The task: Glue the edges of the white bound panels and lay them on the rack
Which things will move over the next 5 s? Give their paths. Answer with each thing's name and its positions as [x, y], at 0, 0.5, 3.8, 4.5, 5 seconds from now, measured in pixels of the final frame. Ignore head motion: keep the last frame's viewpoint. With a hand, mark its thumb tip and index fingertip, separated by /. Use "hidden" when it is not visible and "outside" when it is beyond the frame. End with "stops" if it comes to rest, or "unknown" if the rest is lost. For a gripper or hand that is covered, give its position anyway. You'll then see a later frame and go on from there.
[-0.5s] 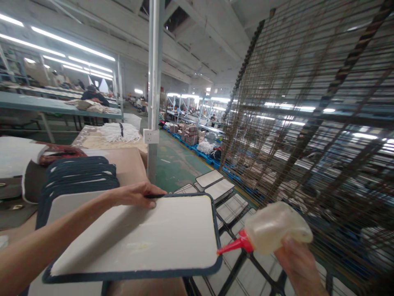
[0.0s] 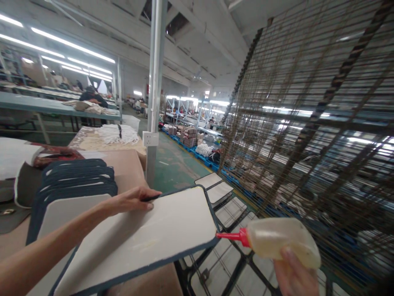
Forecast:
glue squeeze bottle with red nozzle: [278, 239] hidden [245, 216] [216, 238] [248, 230]
white panel with dark bound edge: [143, 238] [153, 238] [168, 231] [177, 222] [178, 219]
left hand: [156, 208]/[167, 206] [159, 212]/[170, 205] [167, 210]/[173, 201] [168, 210]/[170, 199] [154, 220]/[158, 207]

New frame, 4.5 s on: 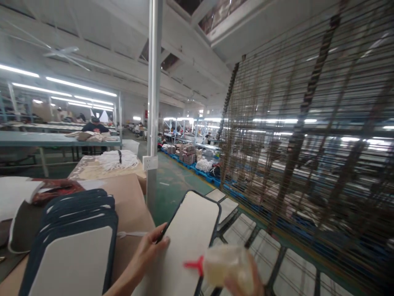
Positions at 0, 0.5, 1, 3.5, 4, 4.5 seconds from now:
glue squeeze bottle with red nozzle: [224, 266] [255, 251] [291, 233] [247, 248] [243, 247] [240, 260]
white panel with dark bound edge: [182, 251] [183, 247] [187, 267] hidden hidden [181, 263]
left hand: [171, 238]/[173, 225] [157, 251]/[161, 236] [156, 268]/[167, 247] unknown

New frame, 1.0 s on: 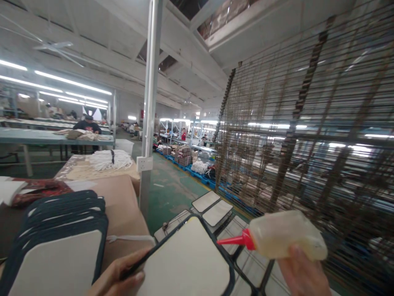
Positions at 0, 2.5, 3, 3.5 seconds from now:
glue squeeze bottle with red nozzle: [283, 235] [240, 251] [236, 250] [233, 263]
right hand: [284, 240]/[289, 220] [247, 245]/[243, 246] [243, 243]/[242, 239] [235, 254]/[240, 249]

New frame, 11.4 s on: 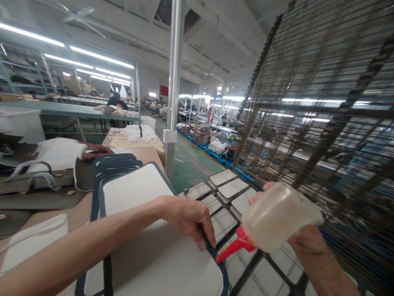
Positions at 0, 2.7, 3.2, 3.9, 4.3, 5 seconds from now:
glue squeeze bottle with red nozzle: [276, 218] [263, 236] [264, 223] [265, 204] [256, 187] [254, 188]
white panel with dark bound edge: [154, 243] [127, 239] [134, 237] [172, 227] [171, 226] [169, 226]
left hand: [203, 255]/[216, 252] [182, 202]/[182, 208] [179, 190]/[179, 192] [168, 195]/[169, 201] [167, 196]/[169, 200] [165, 195]/[167, 198]
right hand: [288, 228]/[271, 185] [265, 246]/[253, 219] unknown

